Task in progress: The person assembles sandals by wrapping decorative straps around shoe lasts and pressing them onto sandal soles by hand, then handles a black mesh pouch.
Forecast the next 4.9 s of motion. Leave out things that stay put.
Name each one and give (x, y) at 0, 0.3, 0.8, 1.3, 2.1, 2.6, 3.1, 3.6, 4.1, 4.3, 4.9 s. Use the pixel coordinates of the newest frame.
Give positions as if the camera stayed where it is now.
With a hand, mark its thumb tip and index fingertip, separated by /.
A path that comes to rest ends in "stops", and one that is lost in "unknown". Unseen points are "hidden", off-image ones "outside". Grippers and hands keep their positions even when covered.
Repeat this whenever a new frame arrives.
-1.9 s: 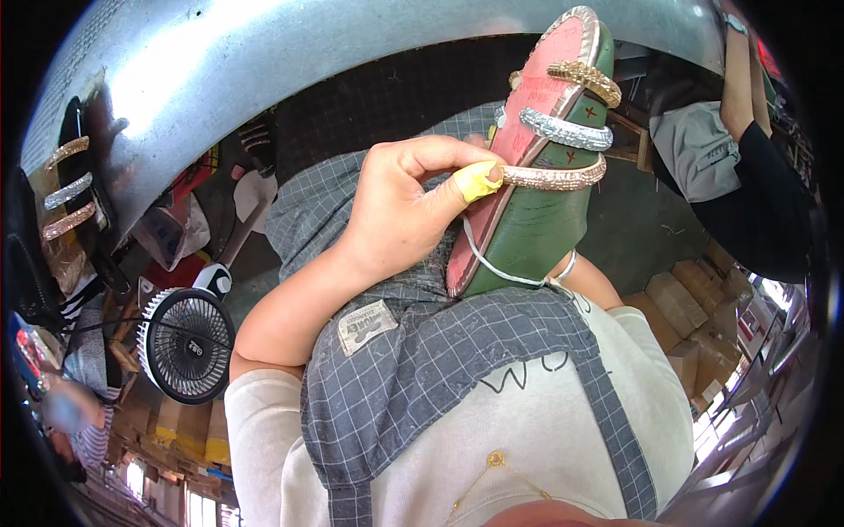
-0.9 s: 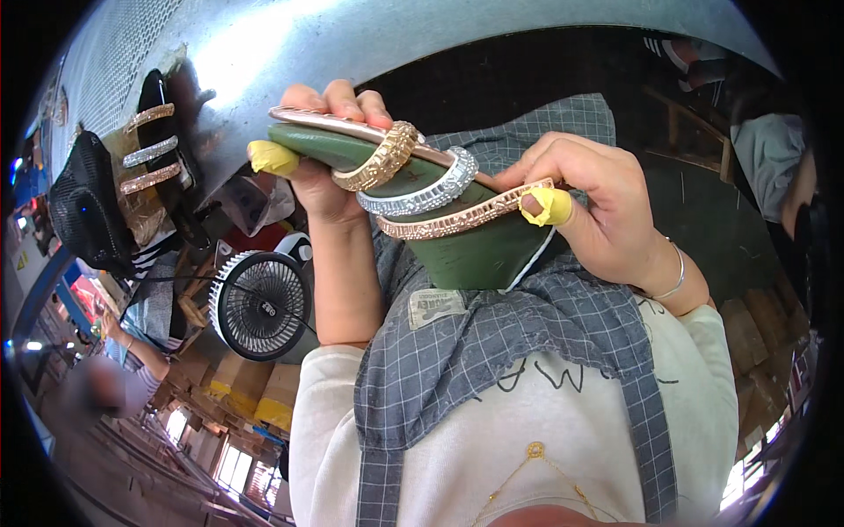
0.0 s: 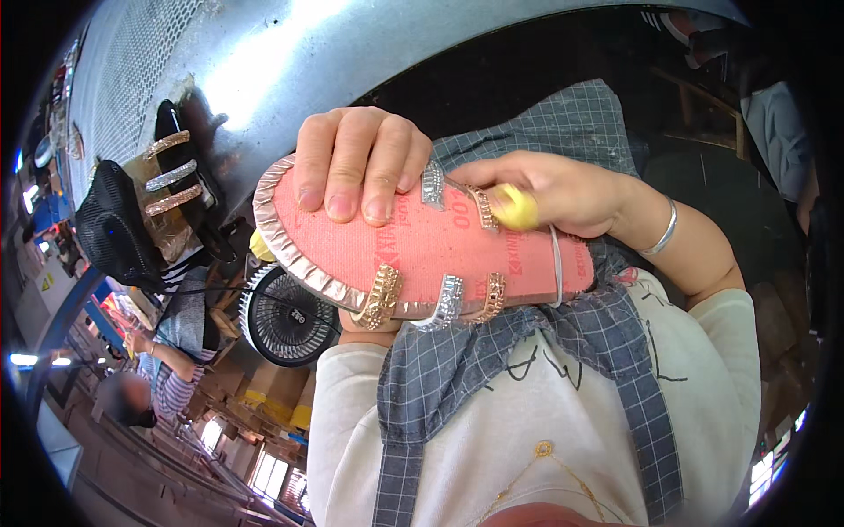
pink-soled sandal with three metallic straps: (429, 244) (443, 219) (460, 201) outside (83, 75) hidden hidden hidden hidden hidden hidden
green shoe last: (402, 325) (348, 271) (357, 260) (382, 86) (527, 55) hidden hidden hidden hidden hidden hidden
left hand: (299, 191)/(305, 212) (322, 131)/(348, 147) (305, 144)/(338, 161) (151, 144)/(206, 51) unknown
right hand: (492, 244)/(434, 211) (485, 194)/(444, 195) (526, 243)/(447, 180) (509, 153)/(491, 29) (631, 150)/(577, 15) unknown

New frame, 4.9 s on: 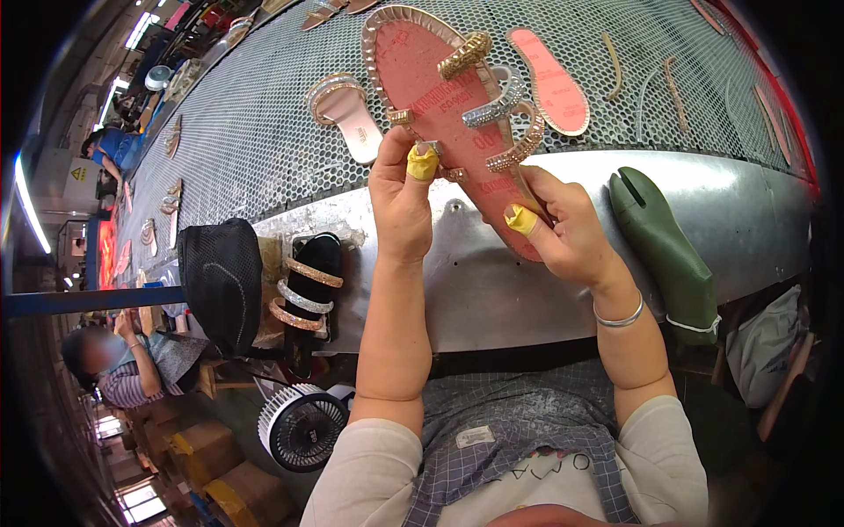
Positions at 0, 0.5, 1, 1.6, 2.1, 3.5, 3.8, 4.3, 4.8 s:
pink-soled sandal with three metallic straps: (455, 125) (548, 109) (412, 75) (396, 81) stops
green shoe last: (665, 253) (665, 253) (665, 253) (665, 253) (677, 240) (605, 201) (592, 178) (610, 183) (629, 184)
plain pink sandal sole: (550, 83) (550, 83) (550, 83) (541, 66) (582, 471) (570, 147) (552, 109) (571, 108) (595, 111)
left hand: (422, 150)/(424, 120) (497, 159)/(496, 144) (443, 121)/(420, 83) (528, 112)/(522, 107) (510, 353)/(500, 317) (570, 145)/(623, 138) (572, 135)/(601, 127) (591, 136)/(613, 135) (604, 133)/(625, 135)
right hand: (521, 211)/(499, 171) (556, 146)/(542, 122) (540, 134)/(521, 118) (568, 133)/(557, 127) (702, 309)/(714, 269) (723, 282)/(722, 257) unknown

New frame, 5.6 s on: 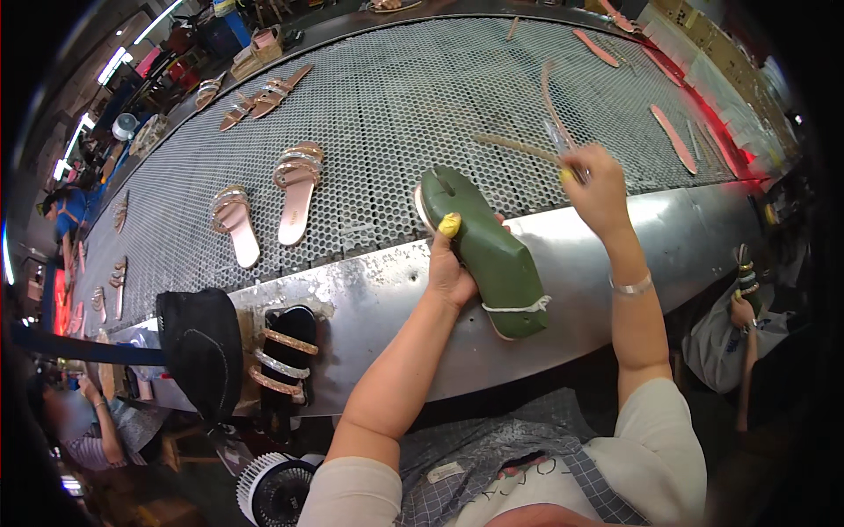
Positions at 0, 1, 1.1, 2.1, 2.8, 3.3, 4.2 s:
green shoe last: (485, 250) (547, 393) (548, 393) (501, 455) stops
plain pink sandal sole: (423, 211) (515, 353) (515, 353) (447, 449) stops
bunch of three metallic straps: (551, 137) (584, 237) (581, 239) (586, 242) (596, 240) (600, 237) (546, 293)
black mesh pouch: (200, 350) (200, 350) (200, 350) (200, 350) (216, 348) (222, 350) (232, 346)
left hand: (451, 213)/(484, 208) (538, 382)/(565, 369) (539, 383)/(565, 369) (205, 376)/(186, 373) (249, 396)/(234, 394) (266, 399)/(241, 395) (228, 383)/(219, 370)
right hand: (568, 170)/(567, 160) (611, 257)/(610, 243) (609, 259)/(606, 246) (616, 254)/(616, 241) (630, 250)/(630, 238) (634, 249)/(636, 237) (582, 242)/(580, 213)

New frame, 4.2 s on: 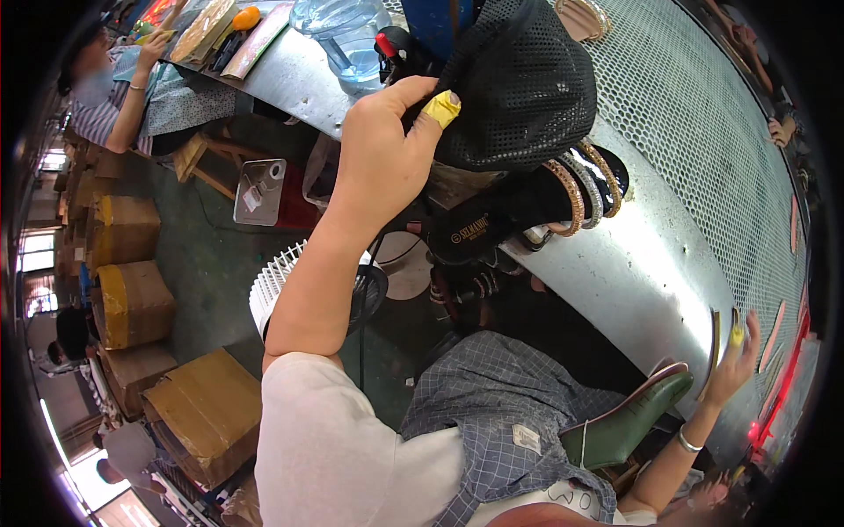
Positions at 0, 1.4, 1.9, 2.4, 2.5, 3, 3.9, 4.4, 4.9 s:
black mesh pouch: (517, 90) (509, 101) (516, 104) (516, 116) (516, 114) (520, 116) (516, 121) (529, 145) (543, 131)
left hand: (456, 115)/(439, 92) (467, 119)/(457, 36) (466, 122)/(469, 42) (453, 140)/(472, 53) (451, 140)/(472, 54) (424, 140)/(470, 64) (437, 156)/(469, 70) (476, 173)/(474, 89) (516, 179)/(471, 102)
right hand: (736, 331)/(747, 315) (588, 94)/(575, 72) (590, 103)/(582, 68) (592, 105)/(581, 60) (592, 107)/(581, 61) (594, 112)/(583, 64) (596, 108)/(584, 62) (591, 54)/(569, 41) (580, 30)/(551, 21)

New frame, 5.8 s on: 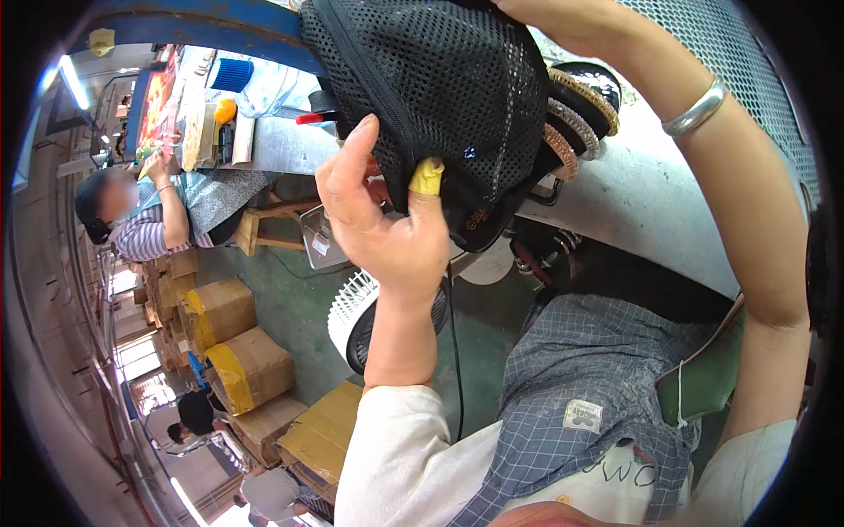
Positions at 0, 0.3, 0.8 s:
black mesh pouch: (438, 99) (411, 82) (419, 74)
left hand: (430, 158)/(366, 119) (332, 128)/(298, 90) (468, 146)/(364, 76)
right hand: outside (463, 10)/(438, 1) (470, 31)/(446, 10)

